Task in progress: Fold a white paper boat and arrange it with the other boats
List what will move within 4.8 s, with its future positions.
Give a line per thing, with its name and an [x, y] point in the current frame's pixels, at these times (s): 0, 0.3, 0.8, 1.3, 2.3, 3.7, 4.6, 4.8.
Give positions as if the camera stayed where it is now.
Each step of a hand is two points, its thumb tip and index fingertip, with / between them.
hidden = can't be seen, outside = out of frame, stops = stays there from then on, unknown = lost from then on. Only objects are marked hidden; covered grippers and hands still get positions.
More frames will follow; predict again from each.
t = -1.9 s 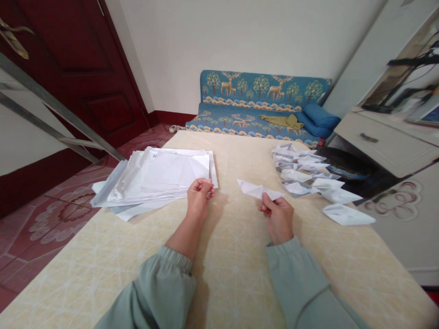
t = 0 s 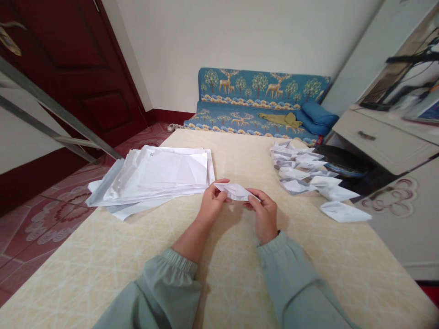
white paper boat: [235, 191] [244, 193] [260, 194] [287, 197] [273, 200] [257, 208] [260, 202] [247, 184]
left hand: [230, 191]/[230, 182] [231, 188]/[232, 190] [237, 193]/[237, 199] [237, 193]/[237, 199] [239, 197]/[240, 195] [245, 207]/[249, 211] [239, 201]/[244, 200] [236, 197]/[238, 198]
right hand: [249, 196]/[246, 191] [257, 192]/[257, 189] [277, 189]/[274, 190] [308, 189]/[308, 189] [285, 206]/[280, 203] [263, 203]/[259, 203] [278, 197]/[276, 194] [280, 196]/[280, 192]

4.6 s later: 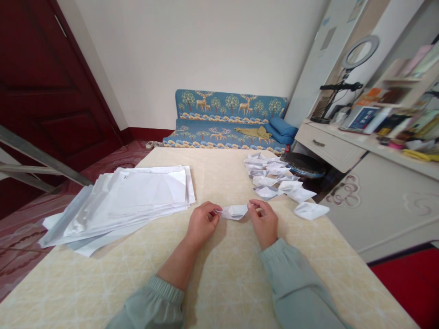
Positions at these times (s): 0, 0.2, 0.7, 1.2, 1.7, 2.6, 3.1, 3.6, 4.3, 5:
white paper boat: [235, 212] [223, 197] [221, 192] [223, 195] [226, 172] [232, 160] stops
grey-edged paper boat: [267, 193] [267, 193] [267, 193] [267, 193] [267, 193] [267, 193] [267, 193] [267, 192] [234, 171] [234, 163]
left hand: [218, 214]/[222, 212] [215, 210]/[217, 211] [213, 205]/[215, 205] [214, 205]/[215, 204] [214, 173]/[218, 173] [221, 158]/[226, 156] [236, 187]/[238, 184] [237, 199]/[240, 197] [224, 190]/[225, 188] [225, 189]/[227, 188]
right hand: [251, 204]/[250, 202] [253, 204]/[253, 200] [236, 214]/[232, 213] [237, 216]/[232, 215] [237, 218]/[231, 217] [236, 219]/[232, 219] [239, 210]/[235, 210] [269, 205]/[263, 203] [232, 186]/[230, 178] [223, 172]/[228, 172]

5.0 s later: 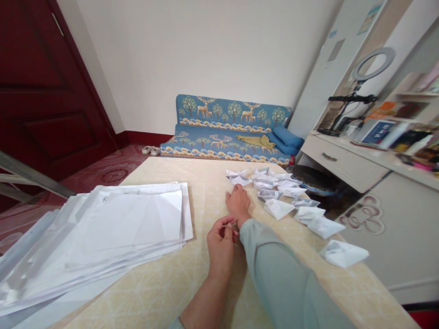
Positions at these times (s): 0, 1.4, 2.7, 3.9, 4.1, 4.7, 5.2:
grey-edged paper boat: [240, 181] [236, 182] [236, 182] [236, 182] [236, 182] [236, 182] [233, 176]
white paper boat: [279, 209] [242, 193] [233, 189] [233, 189] [233, 189] [233, 189] [230, 183]
grey-edged paper boat: [268, 195] [268, 195] [245, 206] [236, 202] [236, 202] [235, 194] [229, 193]
right hand: [228, 192]/[233, 191] [233, 209]/[233, 207] [240, 223]/[236, 221] [237, 197]/[238, 188] [237, 196]/[237, 193] [237, 190]/[237, 188] [237, 185]/[237, 185]

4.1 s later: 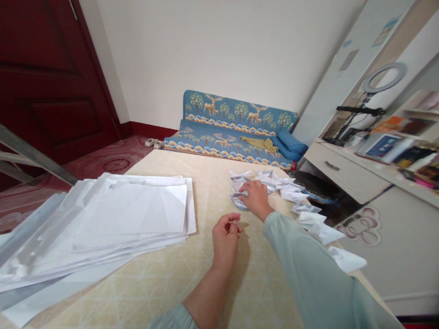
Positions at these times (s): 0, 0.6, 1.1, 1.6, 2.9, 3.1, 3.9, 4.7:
grey-edged paper boat: [239, 201] [240, 193] stops
right hand: [240, 196]/[240, 192] [240, 190]/[240, 188] [241, 185]/[241, 185] [252, 172]/[252, 172] [244, 160]/[241, 173] [240, 164]/[242, 175] [246, 177]/[244, 177] [248, 172]/[248, 171]

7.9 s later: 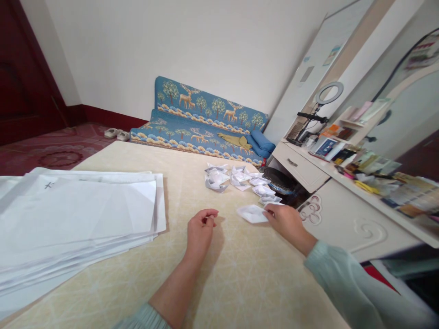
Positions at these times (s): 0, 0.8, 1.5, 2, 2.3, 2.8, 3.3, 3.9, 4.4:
wide white paper boat: [252, 214] [247, 193] stops
white paper boat: [283, 218] [283, 218] [282, 220] [223, 200] [216, 195] stops
white paper boat: [273, 208] [273, 208] [273, 208] [273, 208] [273, 208] [272, 210] [246, 211] [218, 205] [219, 206]
left hand: [214, 216]/[217, 213] [213, 216]/[217, 213] [213, 216]/[217, 213] [207, 214]/[209, 208] [207, 214]/[210, 208] [208, 214]/[211, 209] [208, 215]/[211, 208] [206, 212]/[207, 206] [203, 215]/[207, 204]
right hand: [267, 212]/[266, 214] [283, 199]/[280, 199] [293, 220]/[292, 220] [236, 198]/[234, 201] [229, 191]/[230, 193] [281, 209]/[272, 201] [251, 203]/[250, 204] [226, 198]/[223, 195] [233, 253]/[228, 244]

